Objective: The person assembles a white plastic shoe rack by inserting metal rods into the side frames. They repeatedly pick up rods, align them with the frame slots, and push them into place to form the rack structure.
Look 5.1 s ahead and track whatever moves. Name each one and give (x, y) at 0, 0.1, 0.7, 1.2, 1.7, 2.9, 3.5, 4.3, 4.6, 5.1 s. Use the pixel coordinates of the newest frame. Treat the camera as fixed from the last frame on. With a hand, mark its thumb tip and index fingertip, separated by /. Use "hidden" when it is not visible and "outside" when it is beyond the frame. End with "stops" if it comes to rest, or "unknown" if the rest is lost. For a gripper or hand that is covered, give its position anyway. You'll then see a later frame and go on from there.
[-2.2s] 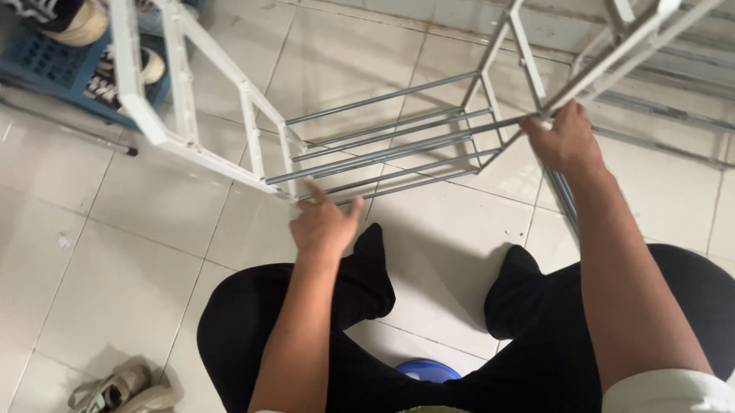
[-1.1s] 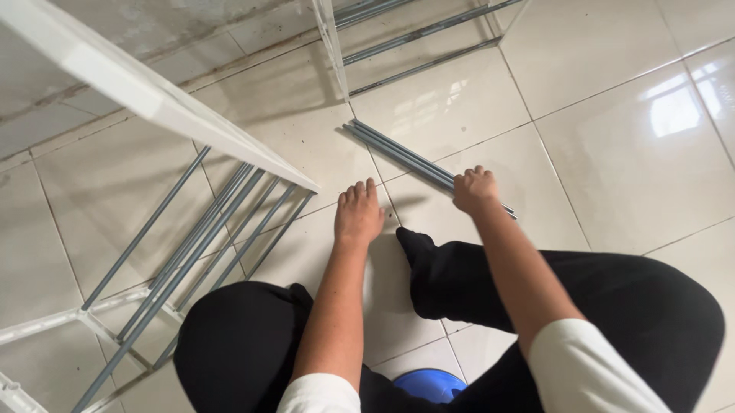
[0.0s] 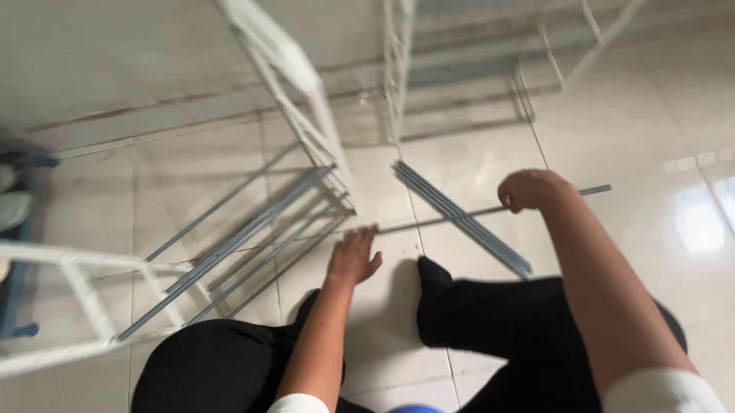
white plastic shoe rack with metal rods: (224, 235) (224, 235) (224, 235) (249, 253) (274, 247) (277, 253) stops
grey metal rod: (477, 212) (482, 216) (339, 221) (319, 238) (279, 244) (260, 257) (248, 277) (248, 274) (239, 277) (247, 267)
left hand: (381, 253)/(373, 231) (373, 252)/(366, 245) (194, 304)/(152, 285) (127, 316)/(97, 304) (144, 314)/(108, 320) (120, 313)/(96, 298) (113, 300)/(100, 294) (115, 304)/(110, 299) stops
right hand: (518, 209)/(514, 209) (513, 201)/(513, 207) (250, 262)/(259, 250) (208, 254)/(220, 244) (180, 280)/(192, 268) (161, 280)/(168, 274) (153, 301)/(171, 288) (146, 289)/(162, 283) (132, 297)/(147, 287) (128, 300)/(151, 289)

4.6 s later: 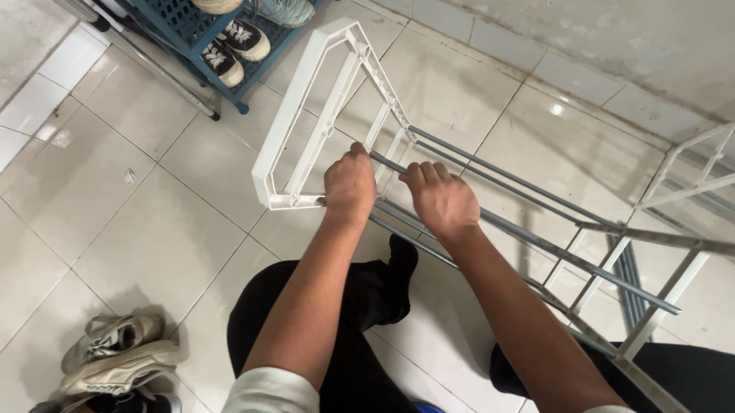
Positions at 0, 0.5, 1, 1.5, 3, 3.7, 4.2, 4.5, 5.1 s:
white plastic shoe rack with metal rods: (488, 218) (486, 212) (486, 216) (485, 218) (484, 214) (500, 212) (503, 221) stops
grey metal rod: (517, 231) (517, 223) (521, 229) (518, 230) (523, 223) (530, 196) (513, 208) (511, 225) (499, 223)
left hand: (359, 167)/(358, 158) (361, 168)/(357, 157) (364, 171)/(363, 161) (367, 173)/(363, 164) (367, 166)/(367, 160) (395, 166)/(378, 128) (637, 254)/(664, 231) (672, 277)/(639, 258) (659, 271)/(651, 262)
right hand: (403, 176)/(419, 175) (388, 172)/(407, 176) (383, 172)/(400, 174) (384, 168)/(404, 170) (430, 189)/(448, 185) (518, 180)/(547, 160) (694, 235)/(692, 252) (715, 259)/(701, 254) (702, 255)/(661, 258)

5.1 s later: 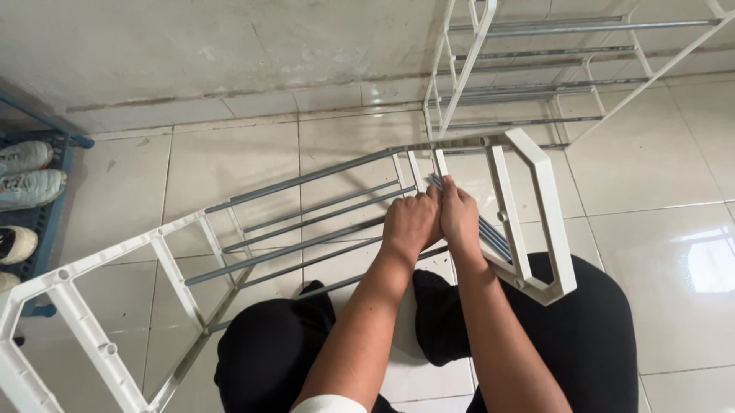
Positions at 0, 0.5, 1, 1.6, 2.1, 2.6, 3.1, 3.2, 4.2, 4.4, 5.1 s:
white plastic shoe rack with metal rods: (322, 235) (318, 232) (317, 234) (319, 229) (316, 216) (316, 205) (303, 211) (304, 211) (299, 201) (306, 200) (299, 191)
grey metal rod: (316, 240) (314, 238) (312, 243) (319, 235) (312, 222) (315, 203) (304, 212) (305, 212) (298, 201) (306, 198) (290, 168)
left hand: (434, 204)/(428, 200) (422, 204)/(419, 211) (423, 201)/(420, 213) (438, 191)/(422, 194) (384, 194)/(377, 183) (233, 218)/(185, 220) (200, 244)/(177, 265) (200, 243)/(175, 265) (195, 224)/(168, 249) (208, 224)/(153, 250) (289, 230)/(260, 212)
right hand: (448, 177)/(438, 191) (448, 176)/(438, 196) (444, 174)/(439, 193) (450, 182)/(435, 187) (417, 167)/(437, 177) (417, 156)/(434, 166) (409, 160)/(428, 167) (413, 161)/(427, 166) (400, 159)/(431, 142) (379, 177)/(411, 145) (349, 218)/(341, 189)

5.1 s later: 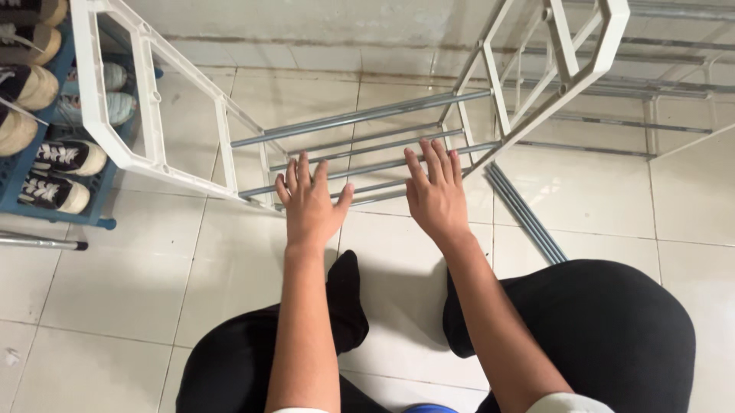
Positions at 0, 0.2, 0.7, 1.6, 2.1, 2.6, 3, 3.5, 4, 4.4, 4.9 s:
white plastic shoe rack with metal rods: (365, 143) (355, 136) (355, 136) (355, 136) (355, 136) (355, 136) (355, 136) (355, 136) (352, 130) (360, 148) (357, 138)
grey metal rod: (362, 117) (355, 106) (355, 106) (355, 106) (355, 106) (355, 106) (355, 106) (355, 106) (350, 96) (362, 117) (358, 111)
grey metal rod: hidden hidden hidden hidden hidden (528, 234) (516, 230) (559, 197) (521, 145) (378, 189) (434, 301)
left hand: (347, 182)/(320, 159) (350, 184)/(321, 157) (414, 174)/(417, 149) (459, 239)/(458, 222) (454, 238)/(445, 216) (460, 231)/(453, 210) (471, 256)/(477, 217) (478, 220)/(465, 170) (336, 167)/(309, 136) (287, 210)/(262, 191) (309, 211)/(294, 162)
right hand: (409, 180)/(408, 148) (412, 187)/(413, 146) (437, 181)/(457, 138) (524, 258)/(532, 250) (531, 242)/(541, 222) (535, 242)/(534, 240) (527, 247)/(529, 241) (595, 210)/(581, 198) (524, 154)/(509, 127) (400, 157)/(415, 148) (387, 253)/(359, 231)

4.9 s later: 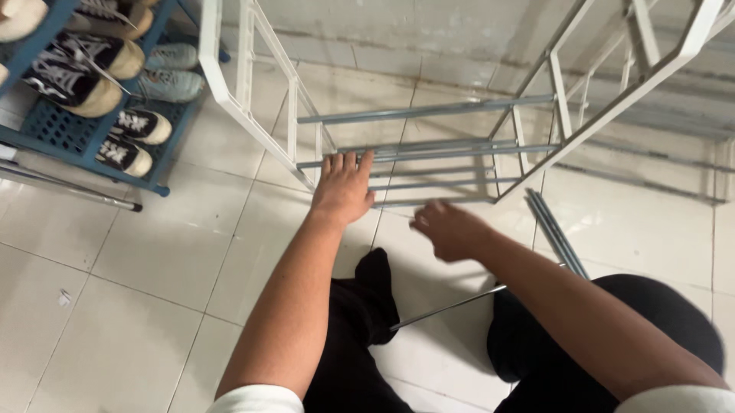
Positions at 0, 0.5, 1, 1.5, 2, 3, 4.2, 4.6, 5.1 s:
white plastic shoe rack with metal rods: (419, 135) (431, 135) (413, 127) (431, 144) (439, 158) (440, 193) (440, 201) stops
grey metal rod: (425, 110) (436, 107) (404, 98) (435, 119) (439, 157) (444, 191) (444, 200) stops
grey metal rod: (477, 296) (499, 287) (490, 249) (500, 181) (501, 169) (416, 127) (440, 141) (435, 155) (437, 153)
left hand: (373, 194)/(368, 147) (357, 182)/(367, 145) (352, 179)/(358, 146) (374, 194)/(368, 177) (391, 204)/(370, 200) (308, 130)/(299, 137) (312, 133)/(306, 143) (309, 135)/(307, 142) (309, 136)/(304, 135)
right hand: (435, 245)/(411, 221) (484, 307)/(480, 301) (481, 260)/(471, 253) (480, 180)/(486, 176) (454, 147)/(463, 136) (384, 116)/(385, 86) (378, 143)/(395, 141) (377, 151)/(385, 142) (375, 143)/(379, 143)

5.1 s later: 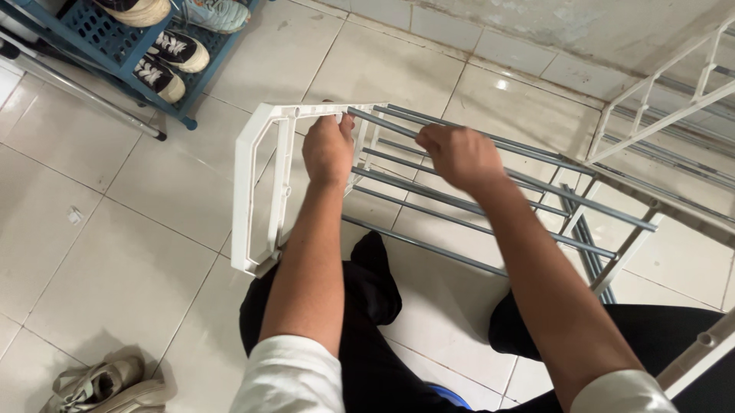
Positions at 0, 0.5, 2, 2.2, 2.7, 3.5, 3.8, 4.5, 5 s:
white plastic shoe rack with metal rods: (471, 210) (479, 213) (479, 214) (481, 213) (479, 215) (485, 205) (500, 214) (510, 226) (506, 225)
grey metal rod: (473, 209) (481, 216) (490, 220) (491, 219) (488, 221) (489, 215) (499, 219) (507, 233) (502, 232)
grey metal rod: (496, 168) (505, 168) (511, 173) (513, 171) (512, 175) (509, 164) (526, 167) (514, 180) (506, 176)
left hand: (349, 117)/(343, 116) (355, 123)/(346, 119) (363, 124)/(353, 125) (363, 124)/(352, 125) (362, 124)/(350, 126) (367, 147)/(349, 131) (465, 178)/(461, 165) (725, 226)/(693, 202) (712, 225)/(668, 204)
right hand: (421, 139)/(425, 139) (402, 139)/(415, 137) (377, 134)/(394, 131) (377, 124)/(395, 131) (375, 131)/(392, 133) (653, 217)/(668, 223) outside outside outside

